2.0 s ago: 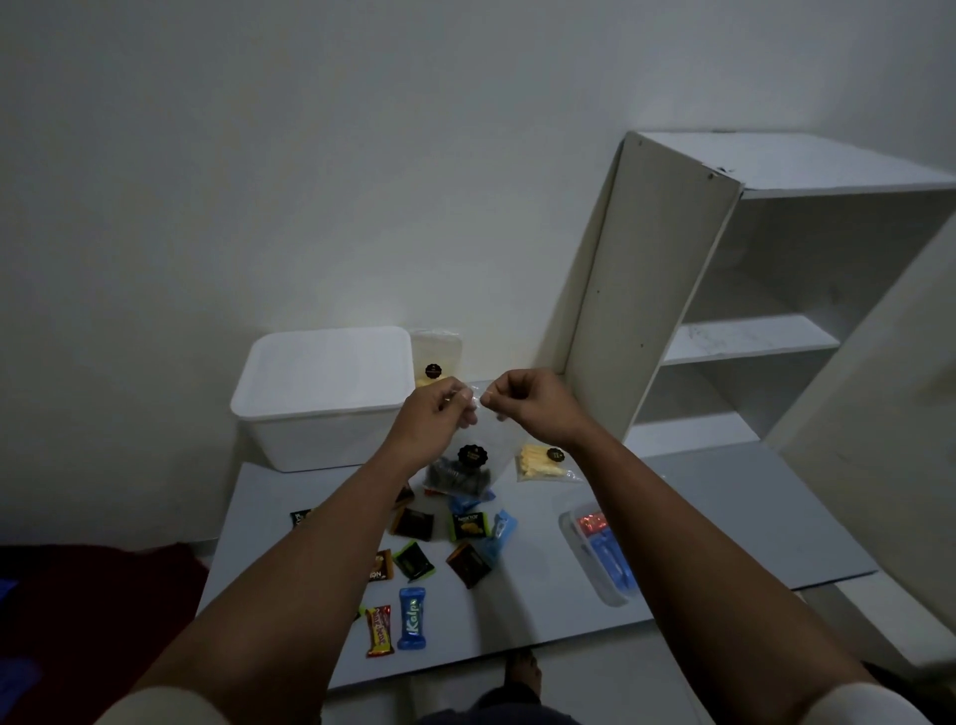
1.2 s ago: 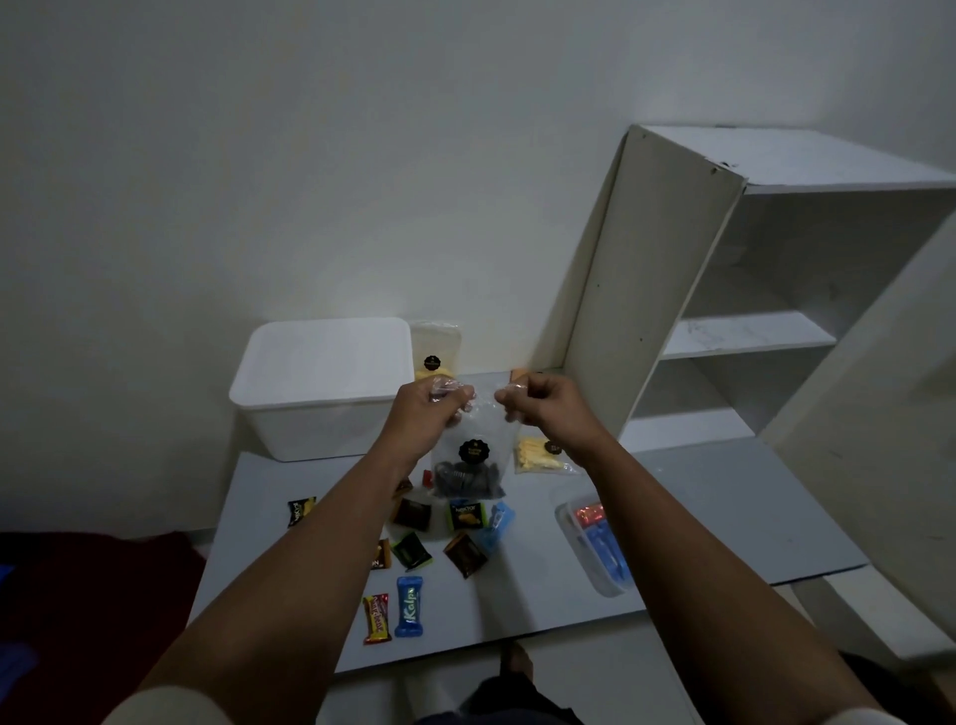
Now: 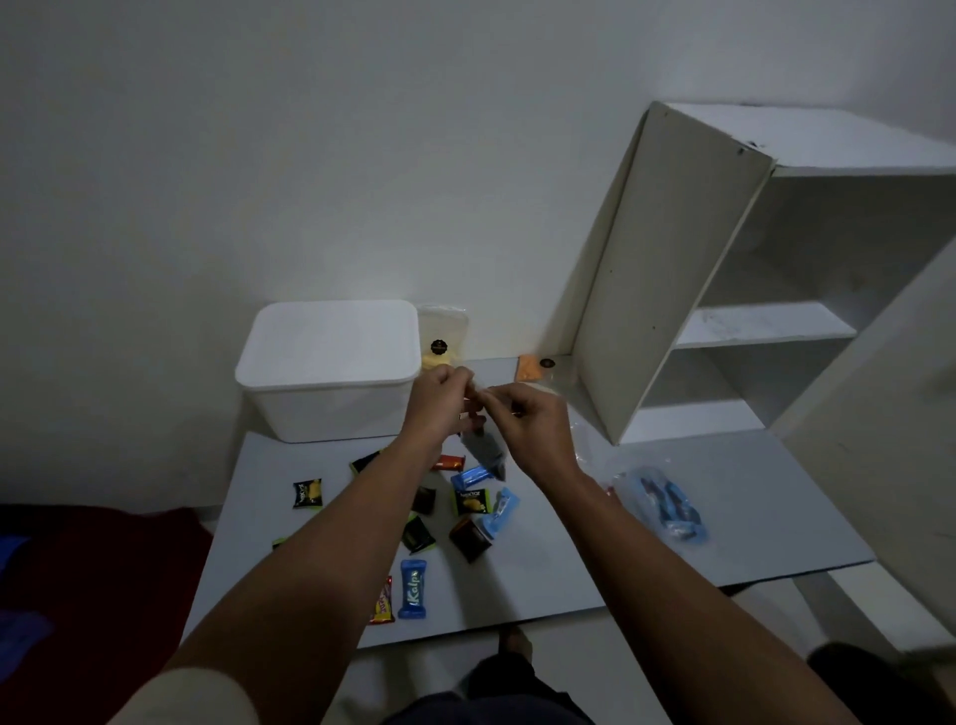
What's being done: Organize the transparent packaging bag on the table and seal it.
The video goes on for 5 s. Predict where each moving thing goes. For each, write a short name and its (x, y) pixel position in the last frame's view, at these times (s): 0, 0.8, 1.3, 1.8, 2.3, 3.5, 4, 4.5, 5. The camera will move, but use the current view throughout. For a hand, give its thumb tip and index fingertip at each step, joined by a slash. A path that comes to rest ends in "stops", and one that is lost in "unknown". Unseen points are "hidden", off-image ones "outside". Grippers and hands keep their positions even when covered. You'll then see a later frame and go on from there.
clear bag of dark snacks: (484, 438) (480, 408) (474, 410) (472, 407) (477, 417) (515, 368) (484, 352) stops
left hand: (467, 379)/(472, 386) (480, 360)/(477, 381) (470, 352)/(465, 375) (465, 372)/(468, 385) (458, 385)/(471, 396) (494, 358)/(494, 358) (469, 355)/(470, 364) (489, 368)/(490, 370) (536, 376)/(529, 374)
right hand: (483, 395)/(480, 396) (494, 362)/(489, 371) (484, 396)/(479, 393) (482, 398)/(481, 395) (496, 397)/(490, 402) (534, 351)/(523, 351) (500, 339)/(496, 336) (538, 357)/(534, 356) (573, 364)/(565, 368)

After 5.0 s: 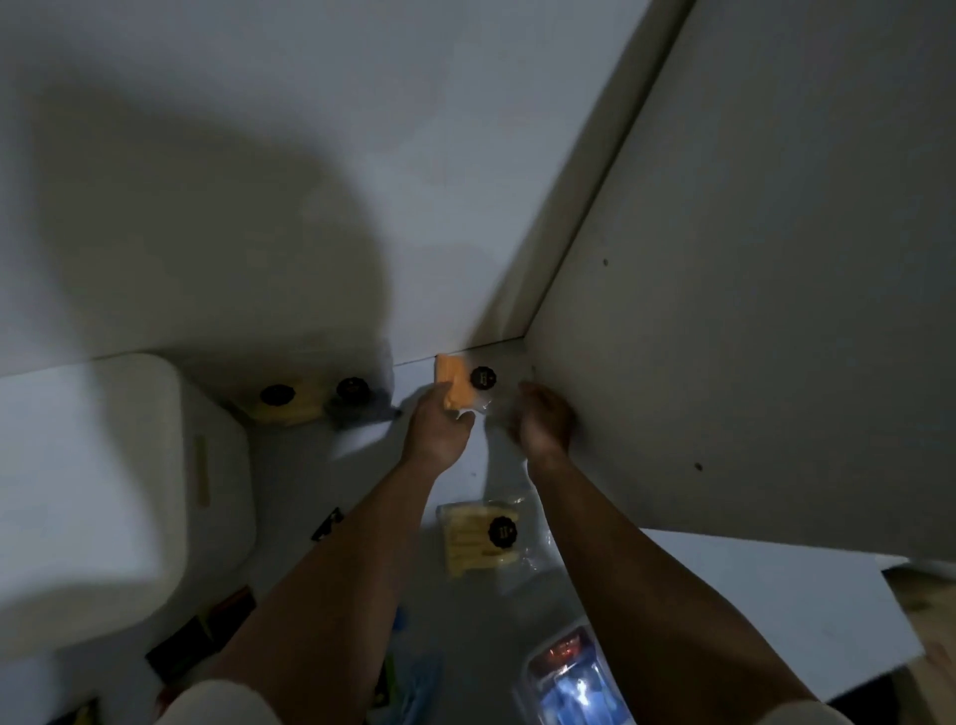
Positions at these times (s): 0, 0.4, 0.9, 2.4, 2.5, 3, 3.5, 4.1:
clear bag of orange snacks: (474, 381) (473, 381) (400, 530) outside outside outside outside outside
left hand: (463, 417)/(453, 403) (461, 416)/(455, 414) (399, 564)/(404, 578) outside outside outside outside outside
right hand: (525, 389)/(513, 388) (515, 395)/(500, 385) (410, 590)/(410, 563) outside outside outside outside outside

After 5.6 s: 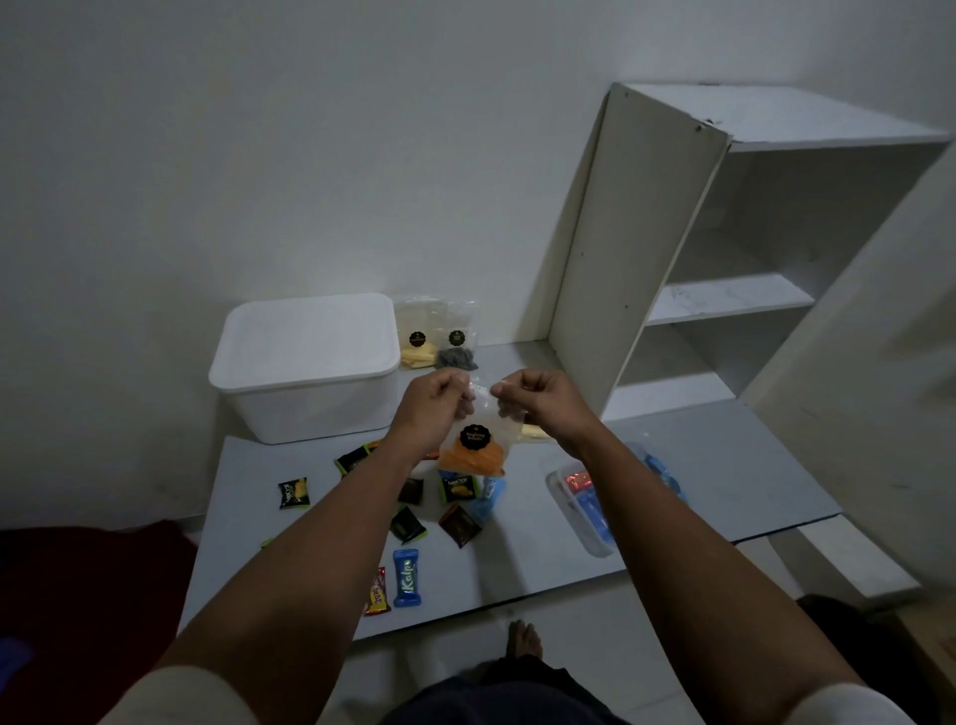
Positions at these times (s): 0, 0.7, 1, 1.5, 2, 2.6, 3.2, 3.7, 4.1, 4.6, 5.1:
clear bag of orange snacks: (476, 435) (481, 434) (496, 420) (479, 439) (489, 426) (489, 412) (493, 413) (507, 391) (514, 353) (489, 346) (482, 342)
left hand: (462, 375)/(474, 399) (462, 381)/(474, 397) (469, 367)/(463, 395) (468, 381)/(482, 392) (483, 378)/(485, 397) (482, 365)/(484, 383) (482, 374)/(487, 387) (497, 369)/(506, 370) (504, 331)/(510, 332) (476, 341)/(480, 354) (494, 368)/(496, 370)
right hand: (496, 390)/(497, 401) (513, 398)/(508, 406) (508, 393)/(502, 396) (488, 386)/(485, 394) (498, 381)/(496, 392) (498, 379)/(496, 378) (491, 400)/(495, 398) (537, 348)/(532, 357) (529, 345)/(523, 343) (503, 343)/(503, 335) (529, 363)/(531, 357)

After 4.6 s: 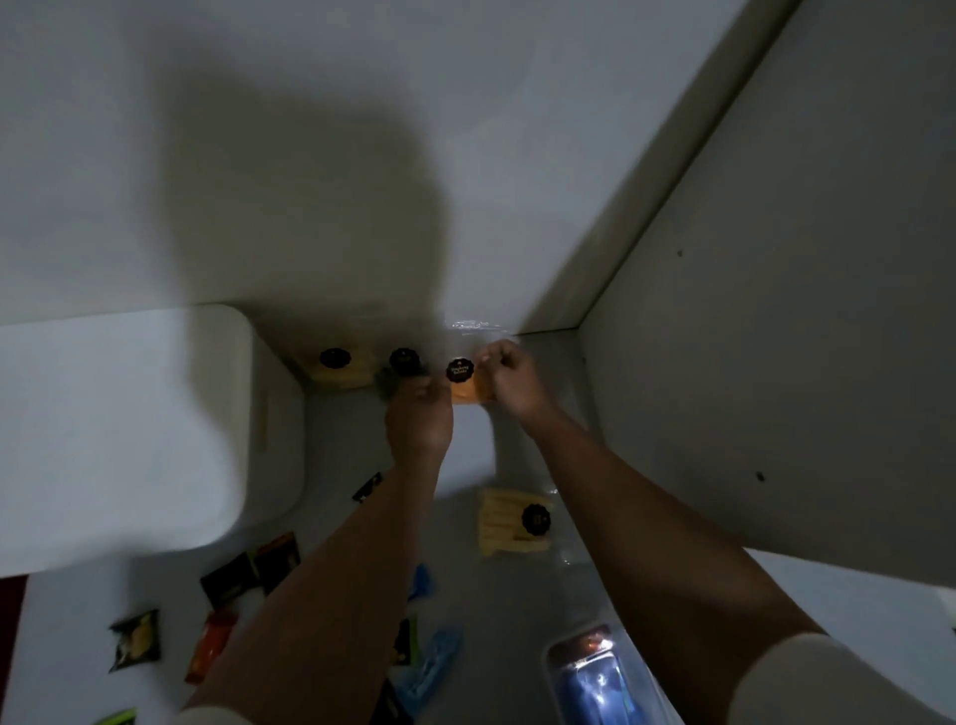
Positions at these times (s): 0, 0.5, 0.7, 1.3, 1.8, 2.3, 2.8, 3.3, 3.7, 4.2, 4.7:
clear bag of yellow sticks: (526, 522) (526, 522) (523, 516) (516, 525) (422, 666) outside outside outside outside outside outside
left hand: (437, 376)/(444, 397) (466, 423)/(470, 425) (478, 495)/(472, 490) (483, 561)/(471, 537) (432, 704)/(423, 721) outside outside outside outside outside outside
right hand: (489, 368)/(487, 367) (528, 419)/(536, 395) (557, 494)/(577, 471) (551, 551)/(560, 560) (439, 719)/(435, 719) outside outside outside outside outside outside

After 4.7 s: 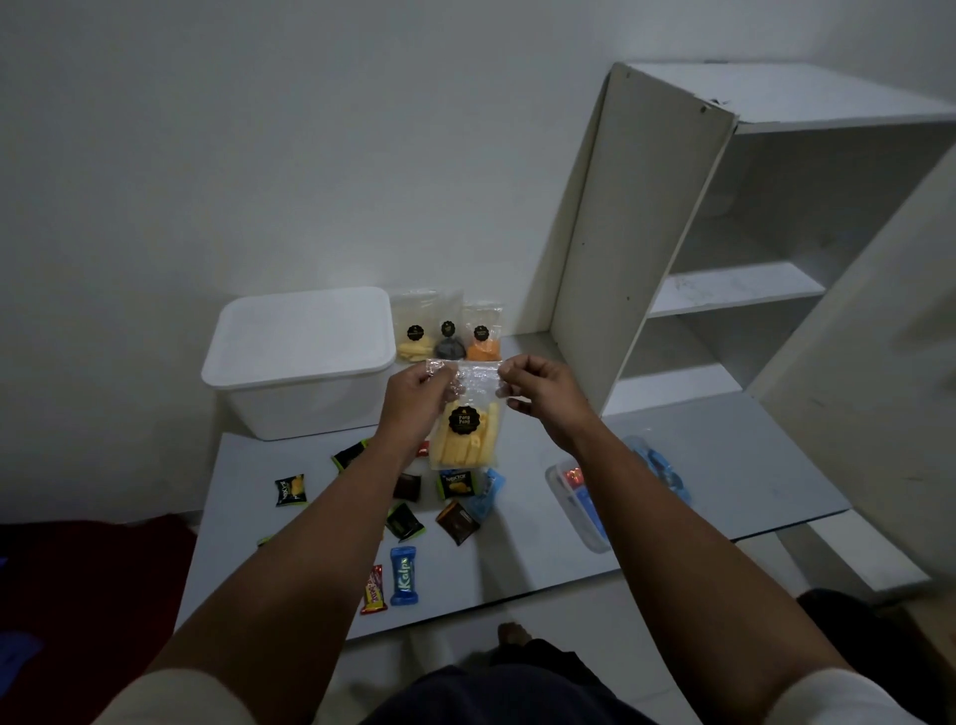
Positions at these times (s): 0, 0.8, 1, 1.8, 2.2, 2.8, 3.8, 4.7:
clear bag of yellow sticks: (465, 420) (461, 424) (466, 425) (468, 435) (470, 442) (465, 442) (473, 421) (471, 388)
left hand: (450, 367)/(458, 376) (438, 371)/(451, 384) (443, 373)/(456, 385) (451, 373)/(464, 390) (452, 377)/(463, 402) (451, 373)/(458, 394) (458, 377)/(468, 397) (477, 355)/(476, 371)
right hand: (502, 372)/(502, 377) (477, 379)/(482, 387) (481, 380)/(484, 386) (473, 383)/(475, 392) (473, 389)/(480, 398) (481, 392)/(485, 404) (476, 385)/(471, 394) (486, 362)/(483, 361)

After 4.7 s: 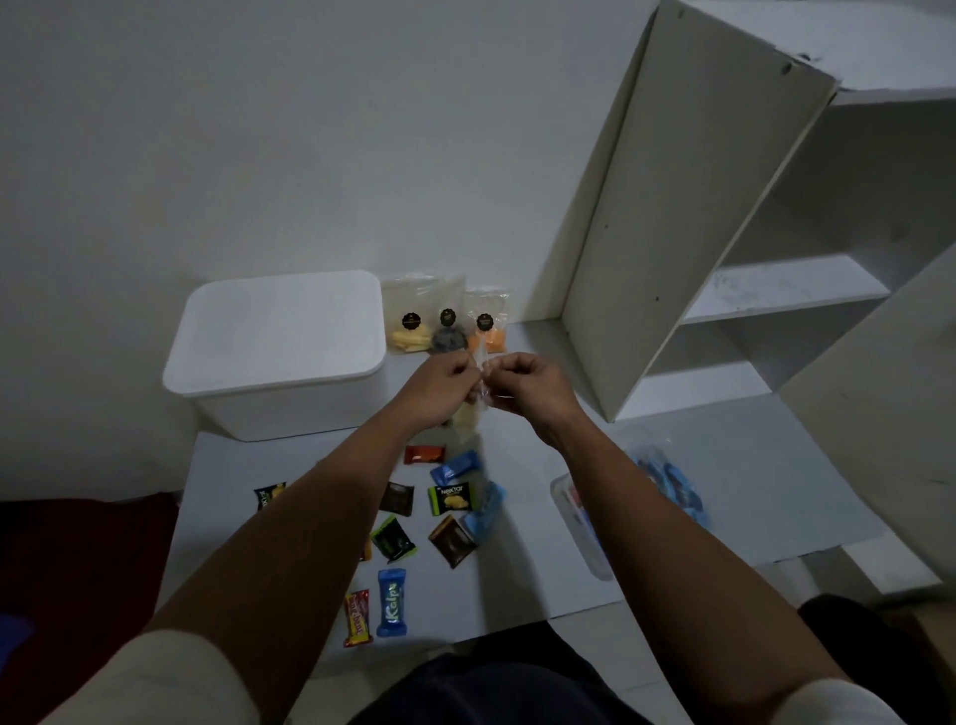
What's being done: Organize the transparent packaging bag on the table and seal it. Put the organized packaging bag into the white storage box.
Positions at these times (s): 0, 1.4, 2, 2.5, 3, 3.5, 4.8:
clear bag of yellow sticks: (471, 408) (526, 335) (527, 318) stops
white storage box lid: (278, 330) (278, 330) (278, 330) (278, 330) (286, 332) (297, 278) (502, 385)
left hand: (477, 371)/(476, 390) (516, 316)/(509, 332) (530, 303)/(519, 317) (390, 279)/(387, 273) (209, 349)/(190, 364) (188, 292)/(181, 293) (451, 396)/(428, 383)
right hand: (489, 380)/(485, 377) (551, 324)/(542, 321) (549, 323)/(558, 312) (458, 320)/(452, 323) (369, 333)/(375, 330) (402, 291)/(402, 281) (575, 405)/(580, 396)

